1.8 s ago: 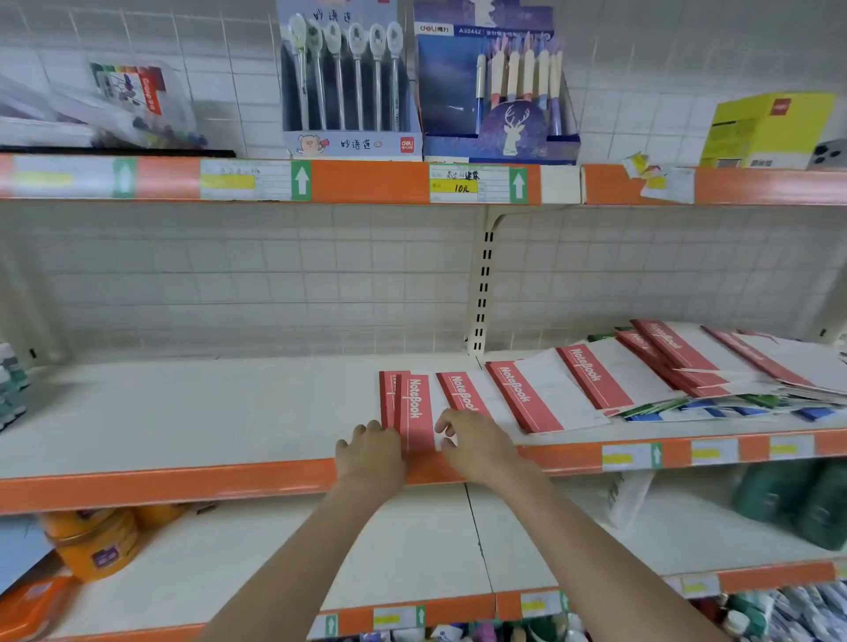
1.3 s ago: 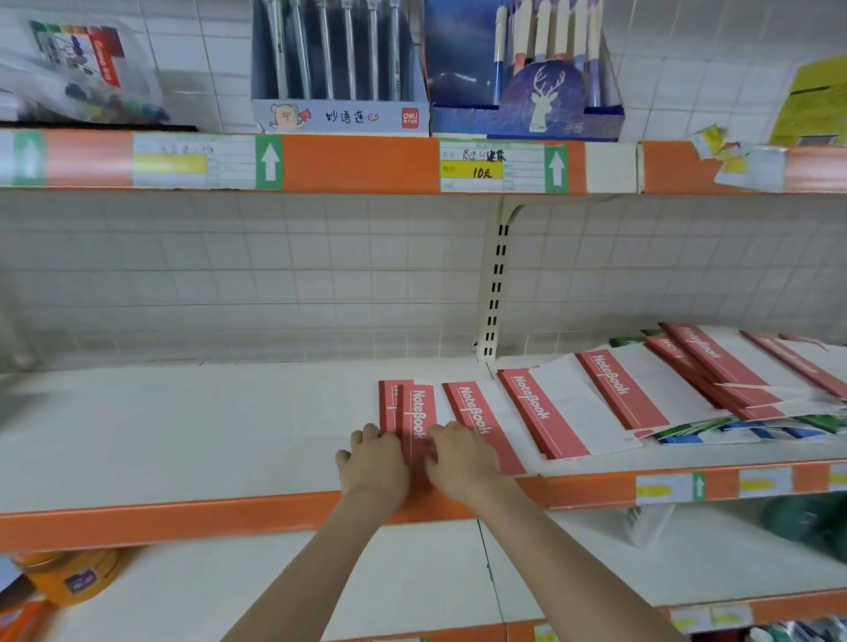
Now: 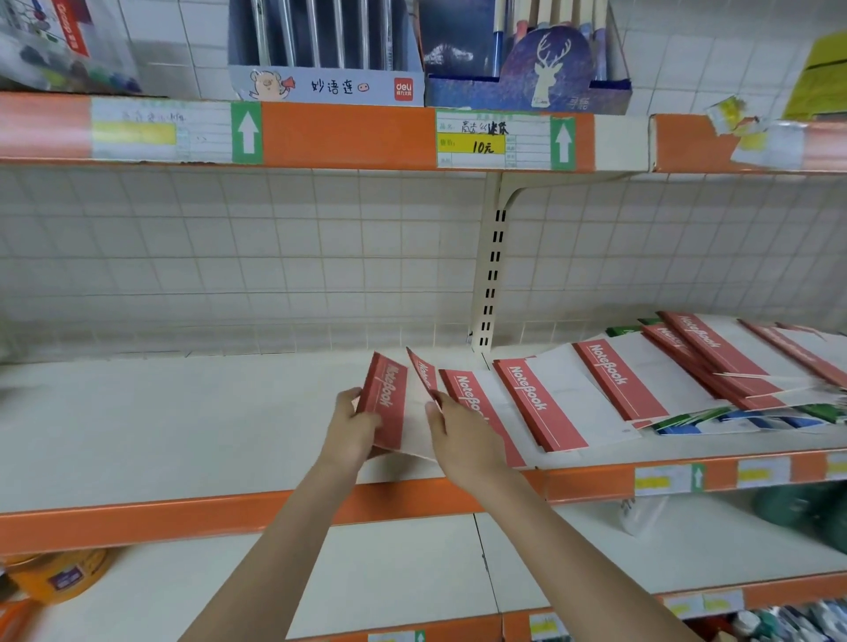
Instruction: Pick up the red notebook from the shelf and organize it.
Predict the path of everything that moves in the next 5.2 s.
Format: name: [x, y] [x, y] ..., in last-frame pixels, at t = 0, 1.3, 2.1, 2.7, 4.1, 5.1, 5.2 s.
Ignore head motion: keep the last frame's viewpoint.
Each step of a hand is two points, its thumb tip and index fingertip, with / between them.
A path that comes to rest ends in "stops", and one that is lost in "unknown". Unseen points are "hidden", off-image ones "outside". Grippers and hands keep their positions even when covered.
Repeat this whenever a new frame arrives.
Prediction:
stack of red and white notebooks: [416, 408] [414, 415] [419, 364] [412, 390] outside outside outside
left hand: [374, 422]/[370, 392] [376, 422]/[373, 413] [376, 412]/[375, 389] [373, 411]/[372, 402] outside outside outside
right hand: [427, 396]/[424, 386] [396, 411]/[395, 393] [460, 367]/[462, 352] [459, 405]/[454, 392] outside unknown

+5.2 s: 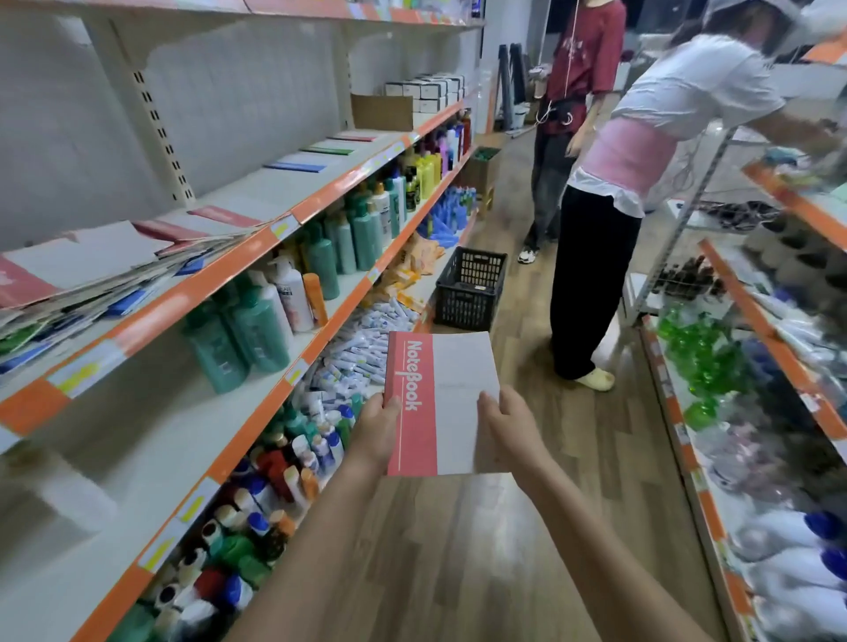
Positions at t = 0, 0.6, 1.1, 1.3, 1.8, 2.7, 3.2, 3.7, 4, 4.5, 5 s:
stack of red and white notebooks: [443, 402] [447, 307] [477, 256] [482, 245] [480, 215] [477, 170] [482, 161] [471, 141] [454, 120] [421, 114] [393, 114]
left hand: [399, 395]/[412, 407] [415, 302]/[427, 308] [452, 251]/[461, 260] [459, 244]/[466, 250] [461, 212]/[465, 221] [465, 171]/[469, 173] [468, 164]/[474, 166] [456, 146]/[460, 149] [439, 125]/[442, 128] [403, 126]/[406, 126] [375, 127]/[380, 133]
right hand: [484, 390]/[476, 398] [479, 300]/[473, 309] [500, 254]/[496, 262] [504, 244]/[500, 252] [499, 213]/[495, 222] [492, 171]/[490, 176] [493, 163]/[493, 168] [481, 141]/[480, 145] [463, 121]/[465, 122] [420, 119]/[423, 125] [387, 118]/[392, 123]

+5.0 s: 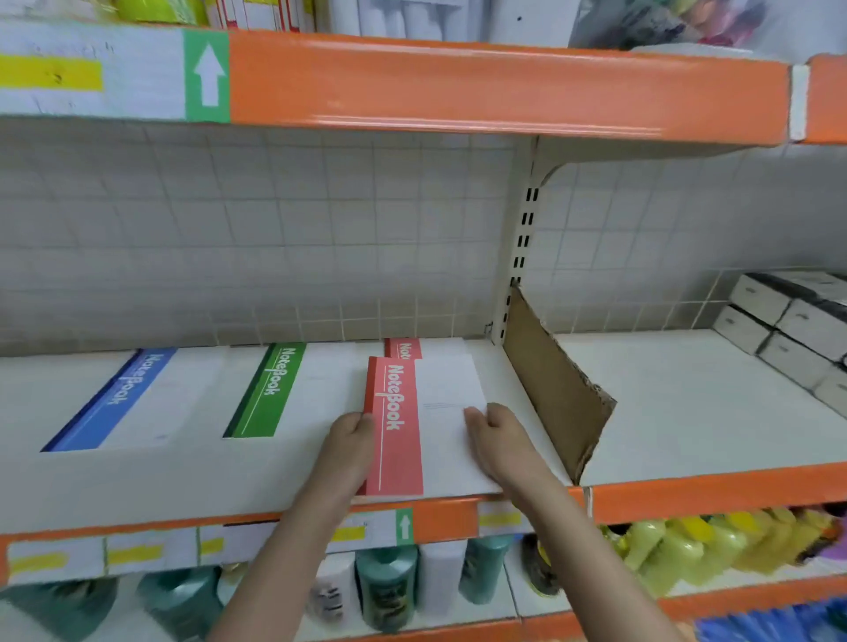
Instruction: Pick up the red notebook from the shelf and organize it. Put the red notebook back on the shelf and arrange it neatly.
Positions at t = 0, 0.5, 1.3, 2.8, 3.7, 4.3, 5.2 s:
stack of red and white notebooks: [427, 424] [433, 373] [433, 371] [423, 380] hidden hidden hidden
left hand: [368, 415]/[392, 431] [383, 364]/[386, 377] [395, 365]/[382, 377] [223, 427]/[209, 413] outside outside outside
right hand: [473, 402]/[474, 425] [460, 364]/[471, 374] [439, 373]/[472, 356] [280, 416]/[301, 375] outside outside outside

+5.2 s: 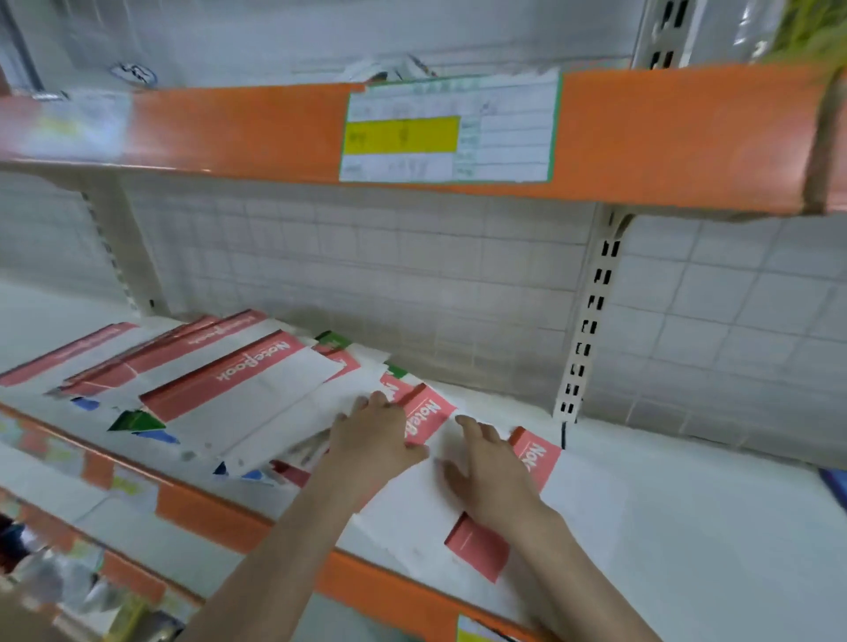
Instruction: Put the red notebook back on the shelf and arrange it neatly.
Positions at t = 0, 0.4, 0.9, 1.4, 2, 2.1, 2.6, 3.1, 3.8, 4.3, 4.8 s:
stack of red and white notebooks: [470, 483] [455, 477] [475, 473] [451, 461] [438, 432] [441, 427] [463, 421] [446, 439] [463, 432] [472, 418] [456, 433]
left hand: [429, 442]/[398, 411] [426, 455]/[402, 390] [420, 420]/[399, 377] [425, 413]/[429, 404] [416, 387]/[429, 394] [410, 376]/[422, 395] [445, 454]/[456, 410] [428, 399]/[425, 407] [417, 402]/[437, 397] [445, 442]/[429, 397] [427, 401]/[430, 391]
right hand: [440, 457]/[456, 415] [473, 456]/[476, 414] [482, 467]/[514, 436] [444, 407]/[453, 386] [380, 468]/[417, 383] [413, 451]/[425, 389] [437, 431]/[437, 378] [424, 452]/[424, 405] [429, 454]/[438, 390] [449, 440]/[454, 374] [440, 437]/[452, 372]

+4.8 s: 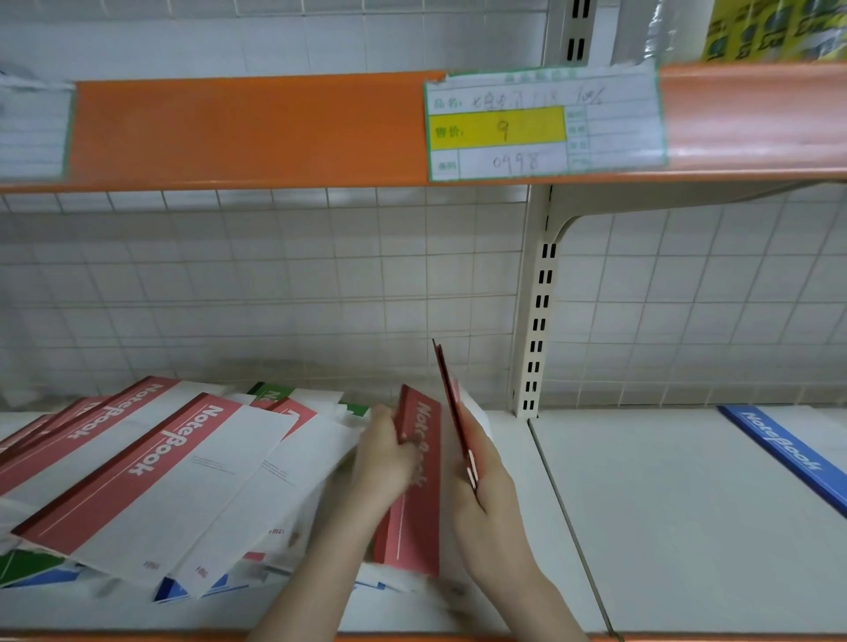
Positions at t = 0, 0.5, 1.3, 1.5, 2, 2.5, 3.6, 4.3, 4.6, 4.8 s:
stack of red and white notebooks: [453, 457] [430, 472] [456, 370] [415, 387] [408, 408] [406, 405] [724, 488] outside outside outside
left hand: [407, 432]/[406, 420] [409, 439]/[407, 412] [418, 353]/[413, 307] [383, 352]/[382, 325] [386, 402]/[378, 399] [383, 402]/[379, 399] [668, 431]/[677, 449] outside outside outside
right hand: [452, 464]/[446, 393] [420, 467]/[434, 443] [505, 369]/[504, 379] [460, 380]/[461, 393] [460, 401]/[455, 389] [461, 402]/[442, 432] [826, 494]/[789, 516] outside outside outside

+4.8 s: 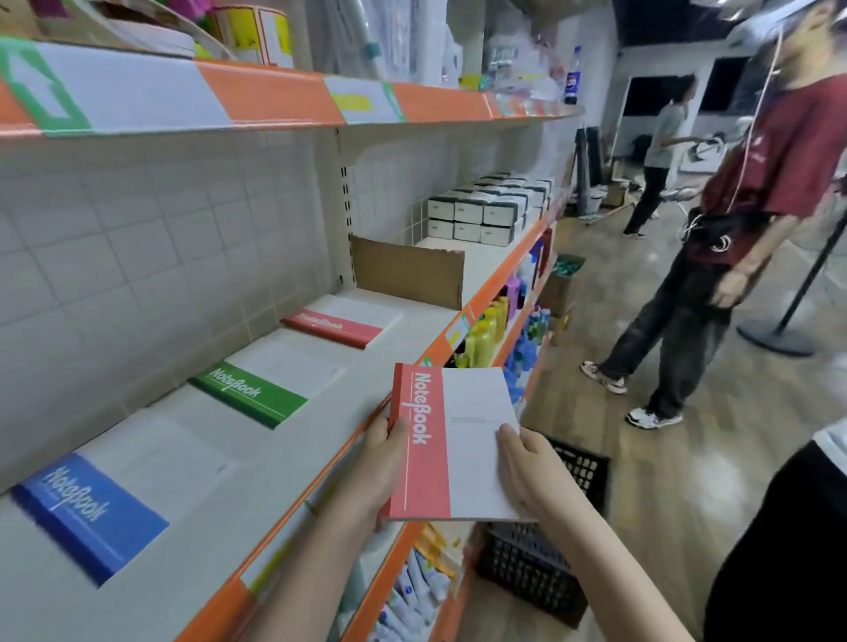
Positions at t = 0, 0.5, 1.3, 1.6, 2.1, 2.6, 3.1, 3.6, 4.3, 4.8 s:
stack of red and white notebooks: [455, 442] [443, 355] [395, 311] [392, 302] [364, 299] stops
left hand: [410, 403]/[414, 409] [409, 333]/[414, 344] [352, 315]/[367, 319] [345, 318]/[363, 330] [319, 316]/[324, 326] [317, 321]/[323, 329] [318, 322]/[330, 326] [319, 320]/[333, 324] [318, 317]/[311, 327] [231, 371]/[209, 378]
right hand: [499, 423]/[496, 429] [481, 338]/[476, 363] [410, 293]/[414, 318] [395, 290]/[416, 295] [362, 289]/[383, 290] [355, 294]/[376, 292] [361, 293]/[373, 301] [362, 296]/[375, 298] [358, 292]/[355, 287] [276, 337]/[261, 328]

